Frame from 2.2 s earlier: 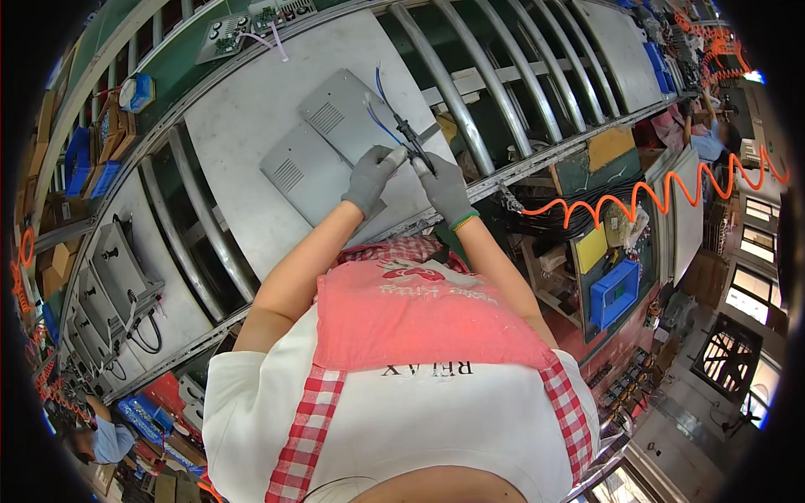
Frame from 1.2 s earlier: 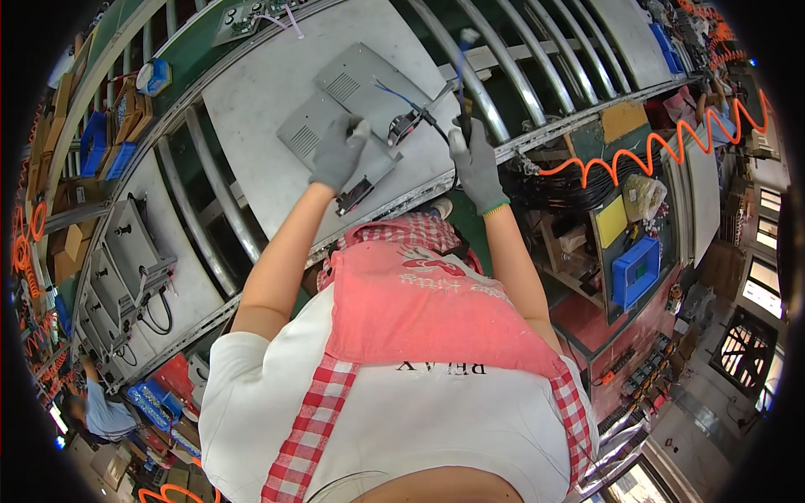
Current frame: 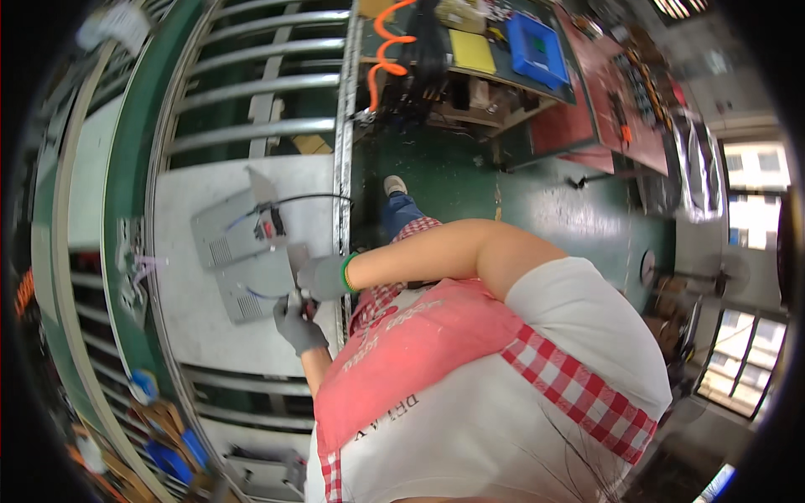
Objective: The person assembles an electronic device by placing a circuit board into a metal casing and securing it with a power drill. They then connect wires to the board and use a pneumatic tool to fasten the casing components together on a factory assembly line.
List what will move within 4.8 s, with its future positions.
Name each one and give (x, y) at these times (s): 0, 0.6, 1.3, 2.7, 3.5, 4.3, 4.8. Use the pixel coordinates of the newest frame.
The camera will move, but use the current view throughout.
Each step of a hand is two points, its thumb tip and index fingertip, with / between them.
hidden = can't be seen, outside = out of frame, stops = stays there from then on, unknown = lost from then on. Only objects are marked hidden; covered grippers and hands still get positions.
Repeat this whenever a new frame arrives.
black power cable with blue lead: (299, 299) (347, 281) stops
gray metal plate with round hole: hidden hidden hidden (537, 324) (548, 318) (635, 326) (664, 244)
gray metal plate with round hole: hidden hidden hidden hidden hidden (640, 328) (686, 253)
left hand: (293, 293)/(293, 296) (267, 236)/(233, 250) (590, 134)/(591, 135) (624, 295)/(630, 292) (622, 297)/(627, 294) (654, 313)/(641, 325) (667, 241)/(666, 246)
right hand: (312, 294)/(317, 292) (389, 205)/(387, 204) (539, 281)/(537, 283) (535, 339)/(527, 346) (545, 336)/(541, 337) (628, 353)/(625, 348) (679, 282)/(673, 269)

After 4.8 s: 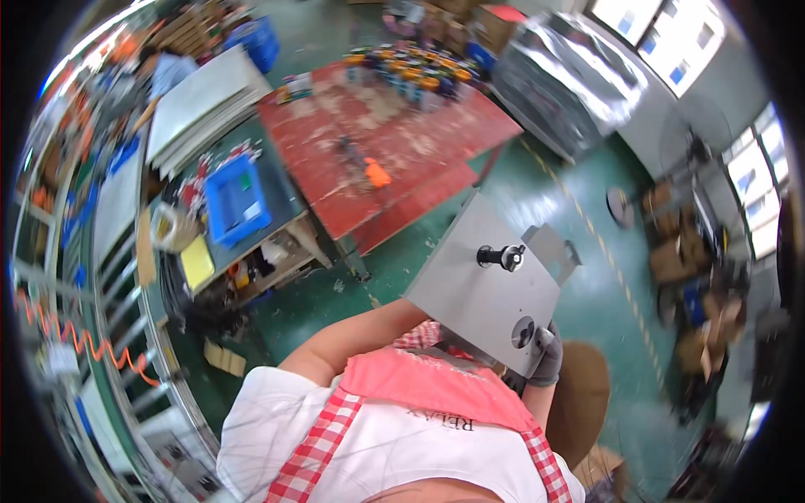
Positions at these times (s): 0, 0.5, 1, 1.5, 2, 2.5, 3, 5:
gray metal plate with round hole: (484, 287) (291, 207) (252, 114) (228, 173) (231, 179) stops
gray metal plate with round hole: (548, 254) (224, 269) (224, 227) (257, 238) (243, 227) (237, 224) (236, 221) (229, 213)
yellow insulation sheet: (196, 262) (196, 262) (196, 262) (196, 262) (196, 262) (202, 264) (180, 247) (239, 176)
left hand: (484, 279)/(497, 279) (214, 264)/(221, 261) (207, 220)/(213, 221) (245, 208)/(251, 210) (193, 251)/(197, 252) (210, 284)/(201, 265) (172, 252)/(174, 250) (212, 190)/(211, 191)
right hand: (545, 329)/(534, 305) (362, 173)/(339, 177) (214, 142)/(208, 116) (200, 212)/(194, 214) (241, 205)/(236, 200) (235, 197)/(239, 192) (235, 196)/(235, 190) (262, 161)/(263, 160)

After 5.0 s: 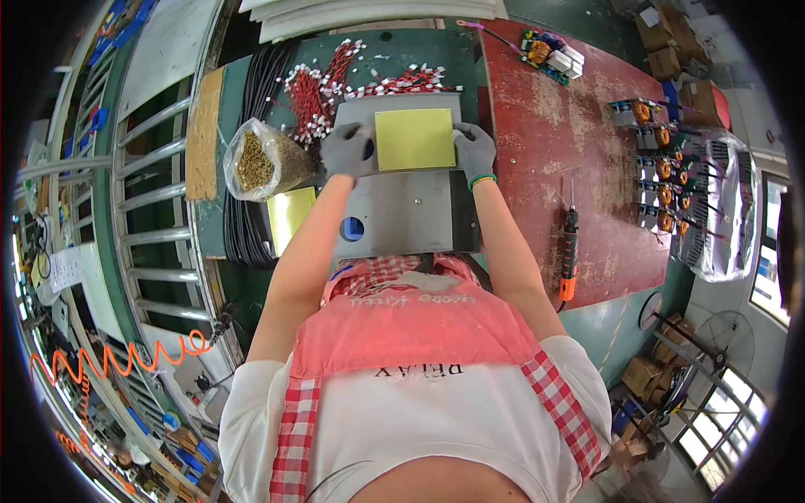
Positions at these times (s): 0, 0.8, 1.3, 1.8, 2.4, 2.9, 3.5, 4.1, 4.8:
yellow insulation sheet: (291, 216) (298, 215) (291, 222) (329, 216) (404, 219) stops
green circuit board with copper coil: hidden hidden hidden hidden hidden hidden hidden (670, 226) (659, 254)
left hand: (359, 135)/(354, 129) (292, 255)/(296, 238) (275, 253)/(276, 246) (309, 224)/(291, 204) (367, 205)/(360, 201) (366, 205)/(359, 201) (362, 205)/(356, 200) (318, 196)/(321, 196) (518, 204)/(527, 178)
right hand: (457, 133)/(457, 128) (475, 237)/(474, 230) (474, 262)/(470, 256) (460, 230)/(457, 218) (444, 203)/(446, 193) (443, 202)/(445, 192) (442, 201)/(444, 190) (686, 221)/(688, 228) (685, 210)/(687, 204)

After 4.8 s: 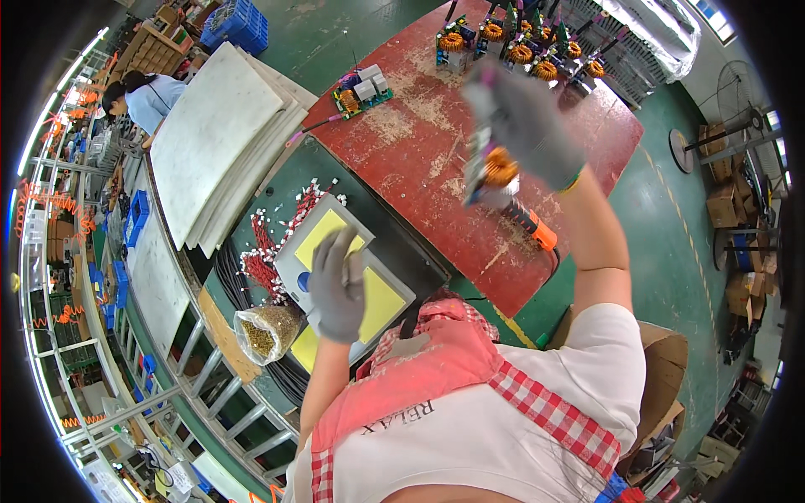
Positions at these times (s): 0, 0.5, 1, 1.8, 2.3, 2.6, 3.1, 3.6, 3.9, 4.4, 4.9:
green circuit board with copper coil: (493, 161) (318, 314) (322, 253) stops
green circuit board with copper coil: hidden hidden (467, 44) (467, 44) (467, 44) (467, 44) (467, 44) (467, 44) (477, 35) (441, 62) (333, 294)
left hand: (359, 257)/(351, 234) (252, 326)/(269, 319) (302, 298)/(305, 294) (309, 260)/(305, 268) (310, 255)/(309, 266) (311, 255)/(310, 267) (302, 259)/(302, 267) (302, 293)/(296, 289) (310, 282)/(303, 276) (320, 277)/(316, 268) (380, 265)/(371, 262)
right hand: (467, 96)/(472, 85) (356, 308)/(345, 268) (352, 256)/(329, 219) (359, 247)/(338, 206) (359, 248)/(343, 213) (357, 250)/(343, 214) (362, 243)/(346, 201) (481, 53)/(480, 41) (482, 0)/outside (447, 19)/(440, 17) (386, 180)/(379, 198)

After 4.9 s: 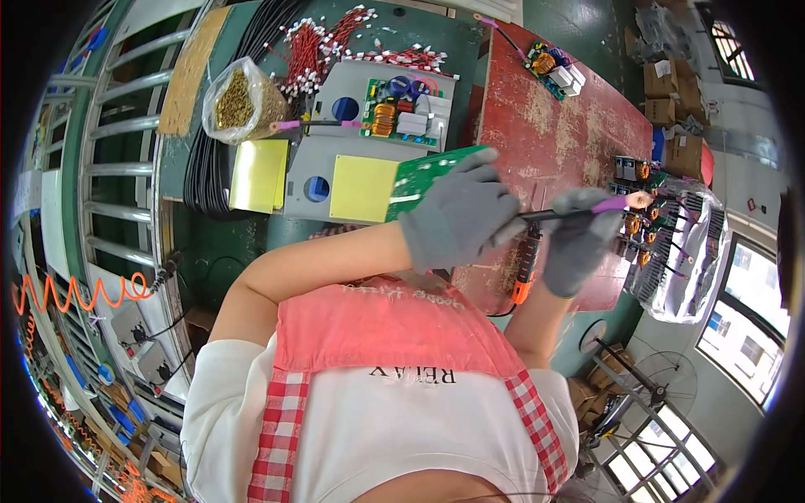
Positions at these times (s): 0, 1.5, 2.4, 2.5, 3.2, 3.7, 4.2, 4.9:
green circuit board with copper coil: (438, 180) (368, 193) (369, 195) (370, 195) (373, 194) stops
orange and black electric screwdriver: (525, 264) (525, 264) (525, 264) (525, 264) (525, 264) (525, 264) (525, 264) (539, 257)
left hand: (515, 222)/(509, 208) (290, 204)/(303, 203) (343, 177)/(329, 172) (342, 177)/(328, 172) (348, 176)/(332, 169) (348, 175)/(344, 155) (316, 156)/(310, 145) (259, 92)/(257, 78)
right hand: (613, 211)/(576, 193) (393, 221)/(396, 180) (381, 222)/(407, 184) (382, 223)/(408, 185) (383, 223)/(411, 188) (383, 222)/(411, 186) (488, 237)/(489, 221) (542, 270)/(536, 261)

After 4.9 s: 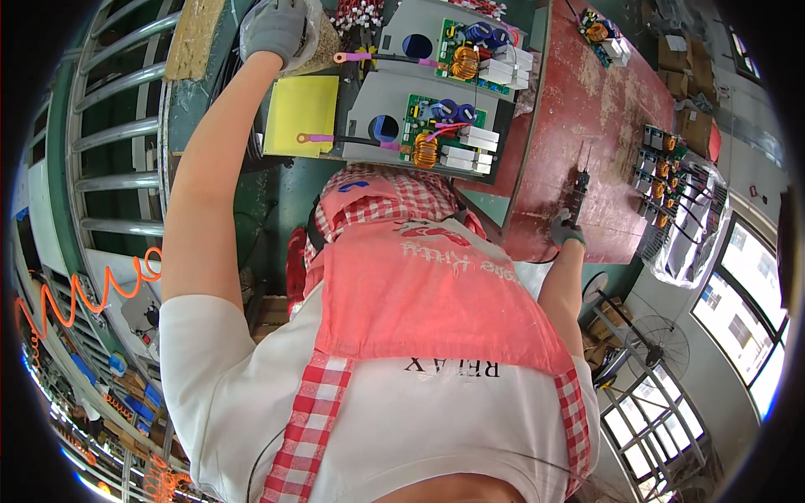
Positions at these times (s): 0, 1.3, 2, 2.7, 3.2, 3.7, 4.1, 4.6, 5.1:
orange and black electric screwdriver: (575, 207) (639, 382) (608, 327) (663, 246) (662, 130) (575, 1) outside outside outside
left hand: (300, 24)/(294, 10) outside (439, 129)/(453, 138) (479, 88)/(493, 100) (452, 61)/(467, 75) (460, 45)/(433, 34) (451, 43)/(431, 33) (444, 42)/(429, 36) (446, 38)/(432, 31)
right hand: (575, 219)/(570, 211) (636, 423)/(647, 408) (626, 357)/(673, 330) (661, 258)/(700, 230) (654, 138)/(676, 102) outside outside outside outside

